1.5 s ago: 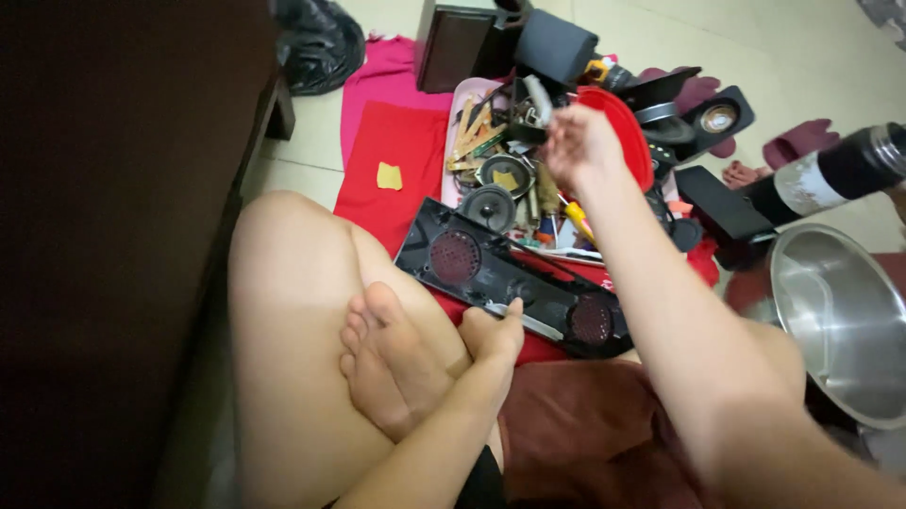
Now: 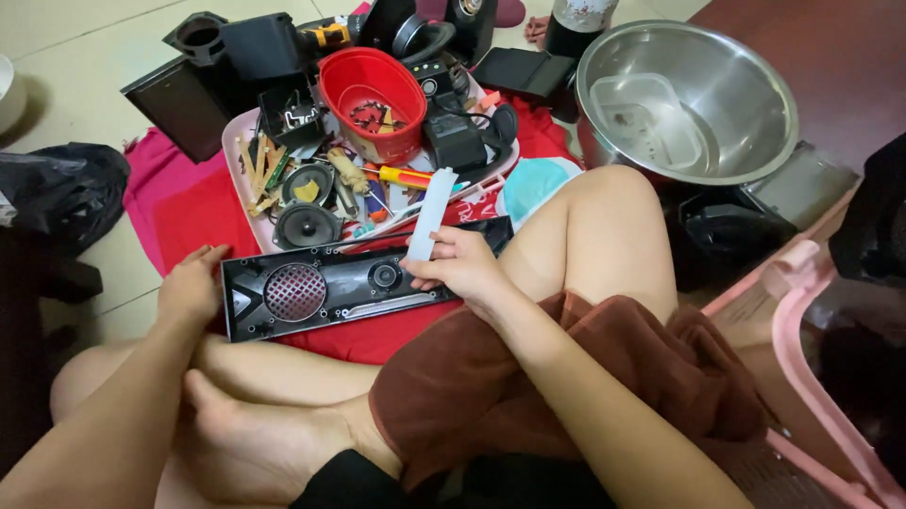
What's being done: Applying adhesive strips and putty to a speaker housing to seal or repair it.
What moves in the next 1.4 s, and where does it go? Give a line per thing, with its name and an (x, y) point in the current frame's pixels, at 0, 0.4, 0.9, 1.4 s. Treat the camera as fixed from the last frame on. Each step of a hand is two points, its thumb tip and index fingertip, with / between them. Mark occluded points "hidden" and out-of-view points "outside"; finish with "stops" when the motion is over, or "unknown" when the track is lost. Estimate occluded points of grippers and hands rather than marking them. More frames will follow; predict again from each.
white adhesive strip: (430, 215) (453, 240) (423, 213) (381, 231)
small yellow putty piece: hidden (209, 266) (162, 248) (349, 275)
left hand: (220, 275)/(226, 249) (217, 277)/(203, 268) (160, 267)/(162, 262) (356, 294)/(358, 299)
right hand: (412, 267)/(408, 244) (405, 267)/(403, 268) (401, 244)/(392, 251) (374, 262)/(367, 272)

